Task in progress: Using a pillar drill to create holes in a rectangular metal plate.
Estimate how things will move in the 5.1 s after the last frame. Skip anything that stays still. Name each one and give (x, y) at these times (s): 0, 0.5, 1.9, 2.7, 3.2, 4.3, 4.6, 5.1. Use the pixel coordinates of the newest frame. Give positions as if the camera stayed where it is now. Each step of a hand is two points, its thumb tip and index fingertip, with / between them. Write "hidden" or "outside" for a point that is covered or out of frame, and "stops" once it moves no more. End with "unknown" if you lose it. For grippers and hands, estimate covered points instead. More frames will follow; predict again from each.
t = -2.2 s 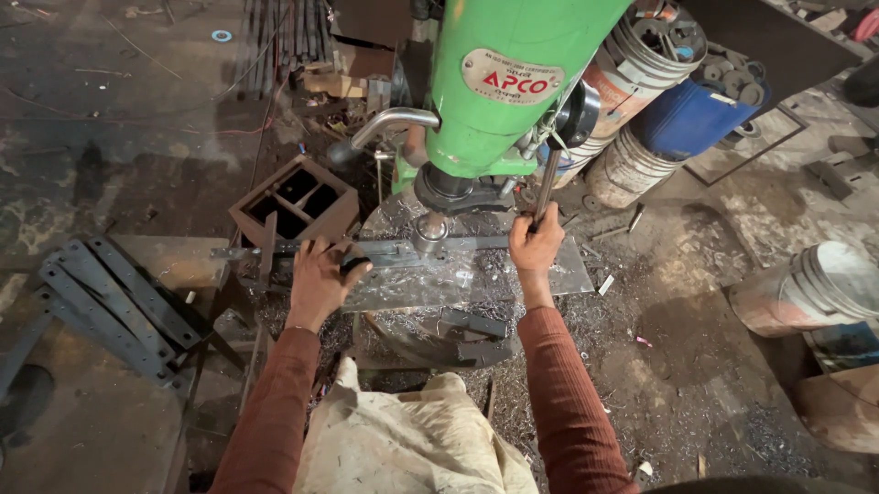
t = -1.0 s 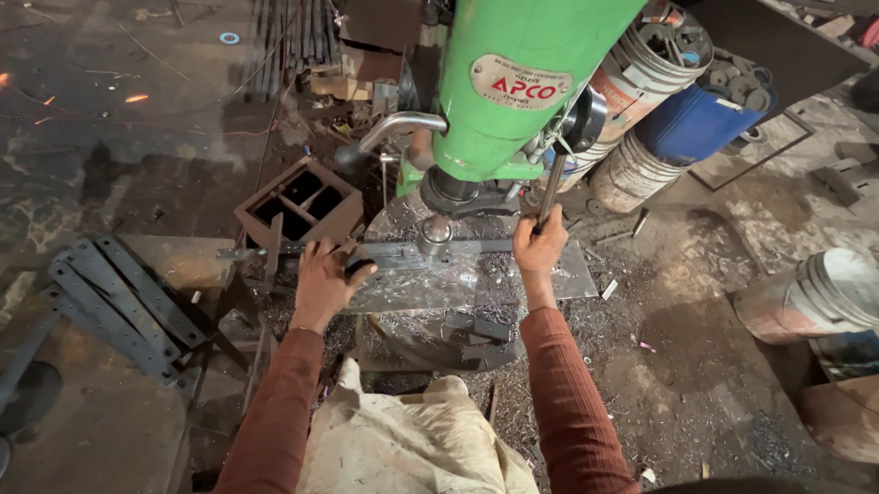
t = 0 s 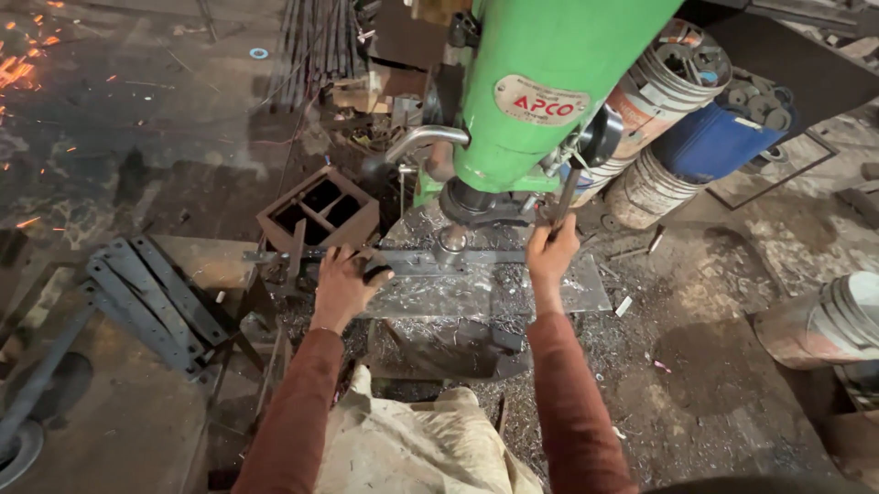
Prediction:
rectangular metal plate: (398, 261) (397, 263) (374, 337) (469, 340) (444, 361) (363, 290) (386, 279) (416, 271)
steel drill feed lever: (566, 199) (582, 225) (587, 220) stops
left hand: (390, 275)/(371, 255) (383, 273)/(374, 258) (360, 419)/(360, 388) (481, 410)/(453, 358) (434, 441)/(429, 385) (310, 306)/(314, 294) (346, 292)/(348, 274) (372, 286)/(374, 269)
right hand: (547, 222)/(550, 222) (573, 270)/(576, 271) (578, 264)/(582, 261) stops

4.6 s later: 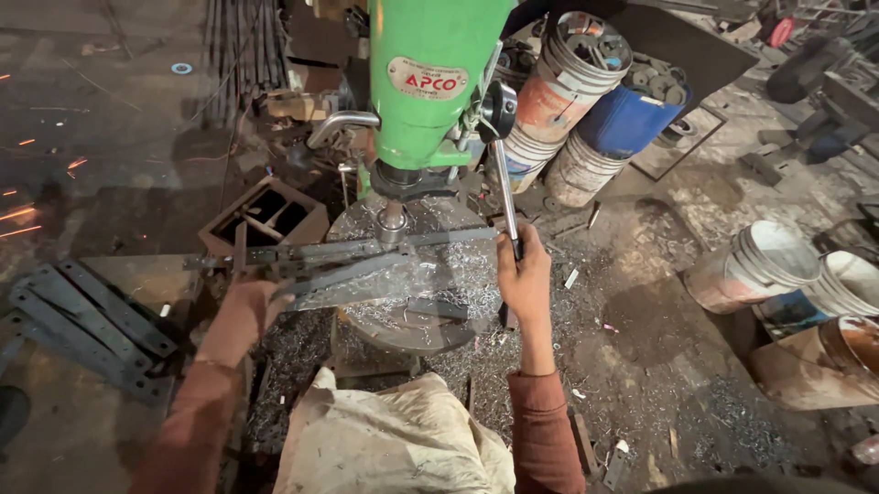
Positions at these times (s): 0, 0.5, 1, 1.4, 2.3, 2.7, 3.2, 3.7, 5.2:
rectangular metal plate: (334, 276) (363, 265) (374, 276) (368, 280) (372, 279) (383, 273) (390, 294) (348, 273) (359, 258)
left hand: (294, 292)/(295, 276) (320, 284)/(322, 268) (331, 304)/(334, 288) (330, 306)/(327, 297) (335, 314)/(341, 297) (349, 314)/(361, 294) (352, 341)/(365, 320) (312, 287)/(308, 272) (320, 268)/(309, 265)

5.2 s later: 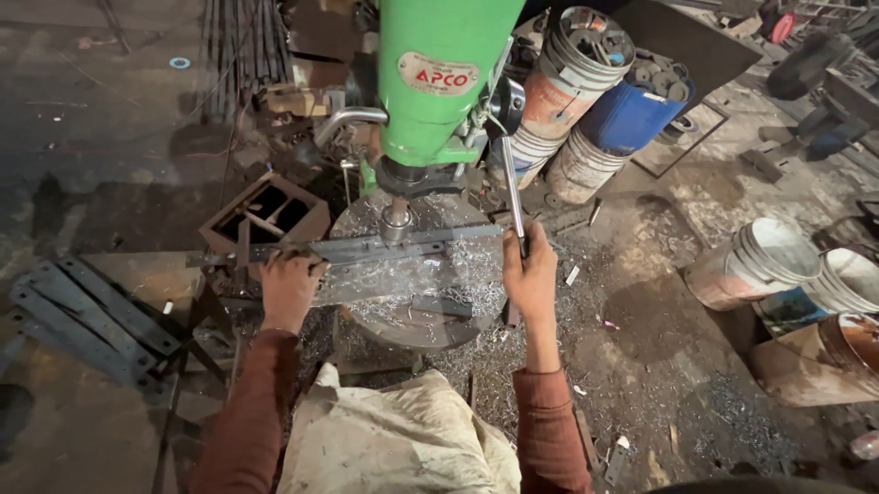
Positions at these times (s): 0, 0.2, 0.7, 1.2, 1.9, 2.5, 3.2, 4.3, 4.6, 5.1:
right hand: (509, 233)/(515, 231) (507, 231)/(507, 229) (501, 223)/(498, 229) (501, 221)/(500, 223) (495, 218)/(501, 225) (493, 216)/(502, 226) (493, 216)/(503, 225) (493, 215)/(501, 223) stops

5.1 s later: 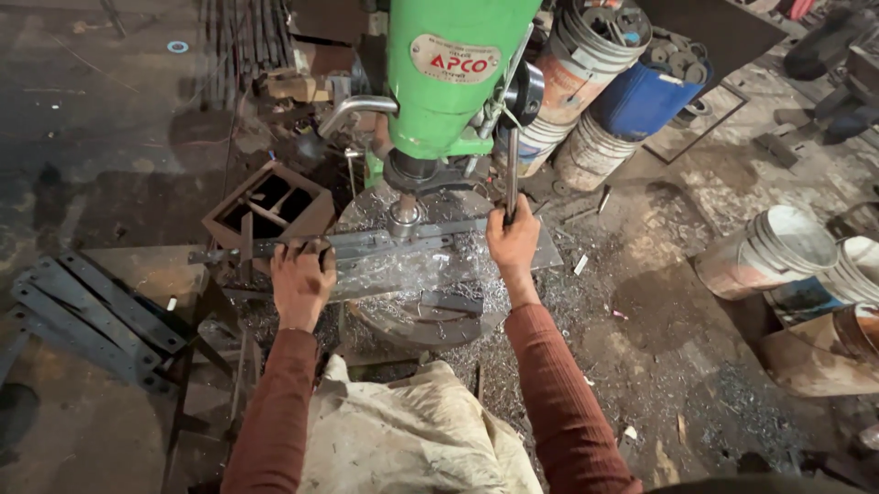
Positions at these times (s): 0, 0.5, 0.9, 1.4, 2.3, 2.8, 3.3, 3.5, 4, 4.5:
left hand: (330, 254)/(320, 249) (331, 253)/(322, 252) (330, 254)/(321, 252) (332, 253)/(319, 272) (328, 254)/(315, 275) (327, 254)/(315, 264) (327, 253)/(312, 282) (328, 253)/(313, 273) (327, 253)/(317, 262) (329, 254)/(315, 276)

